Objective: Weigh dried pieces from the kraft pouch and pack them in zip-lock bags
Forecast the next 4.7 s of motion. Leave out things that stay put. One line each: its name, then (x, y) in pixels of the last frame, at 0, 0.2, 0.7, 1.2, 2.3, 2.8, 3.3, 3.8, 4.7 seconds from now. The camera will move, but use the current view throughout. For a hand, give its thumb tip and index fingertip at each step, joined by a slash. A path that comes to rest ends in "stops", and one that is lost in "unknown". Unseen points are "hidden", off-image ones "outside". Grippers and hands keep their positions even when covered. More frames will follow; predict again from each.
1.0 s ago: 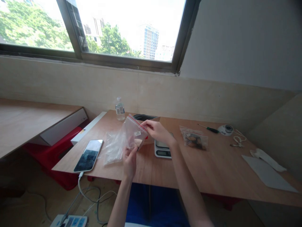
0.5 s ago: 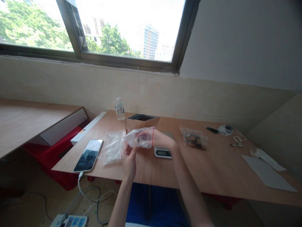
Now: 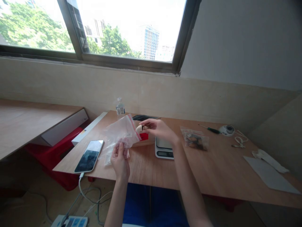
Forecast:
clear zip-lock bag with red seal: (123, 132) (112, 130) (124, 130) (144, 130) (117, 145) stops
pale dried slices: (140, 129) (141, 112) hidden hidden hidden hidden hidden hidden hidden
zip-lock bag of mixed dried pieces: (194, 139) (194, 139) (194, 139) (194, 139) (194, 138) (192, 137) (169, 152) (160, 154) (159, 154)
left hand: (122, 144)/(121, 141) (115, 145)/(113, 141) (124, 144)/(123, 140) (135, 147)/(133, 143) (115, 143)/(111, 142) (120, 146)/(122, 142) (155, 150)/(155, 155) (160, 151)/(156, 158) (159, 149)/(157, 157)
right hand: (143, 130)/(139, 125) (144, 115)/(141, 109) (133, 127)/(133, 117) (150, 114)/(150, 117) (189, 145)/(194, 139) (201, 138)/(200, 138) (175, 142)/(173, 144) (172, 145)/(172, 145) (161, 151)/(158, 157)

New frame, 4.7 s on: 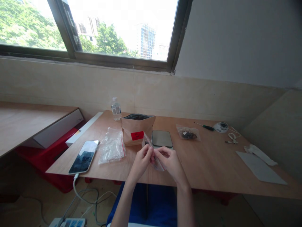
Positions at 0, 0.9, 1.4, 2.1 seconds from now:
zip-lock bag of mixed dried pieces: (152, 152) (167, 149) (154, 145) (159, 148)
left hand: (153, 147)/(152, 155) (150, 146)/(154, 148) (146, 145)/(145, 135) (150, 147)/(155, 142)
right hand: (155, 149)/(152, 155) (184, 143)/(183, 147) (173, 146)/(172, 142) (154, 150)/(158, 136)

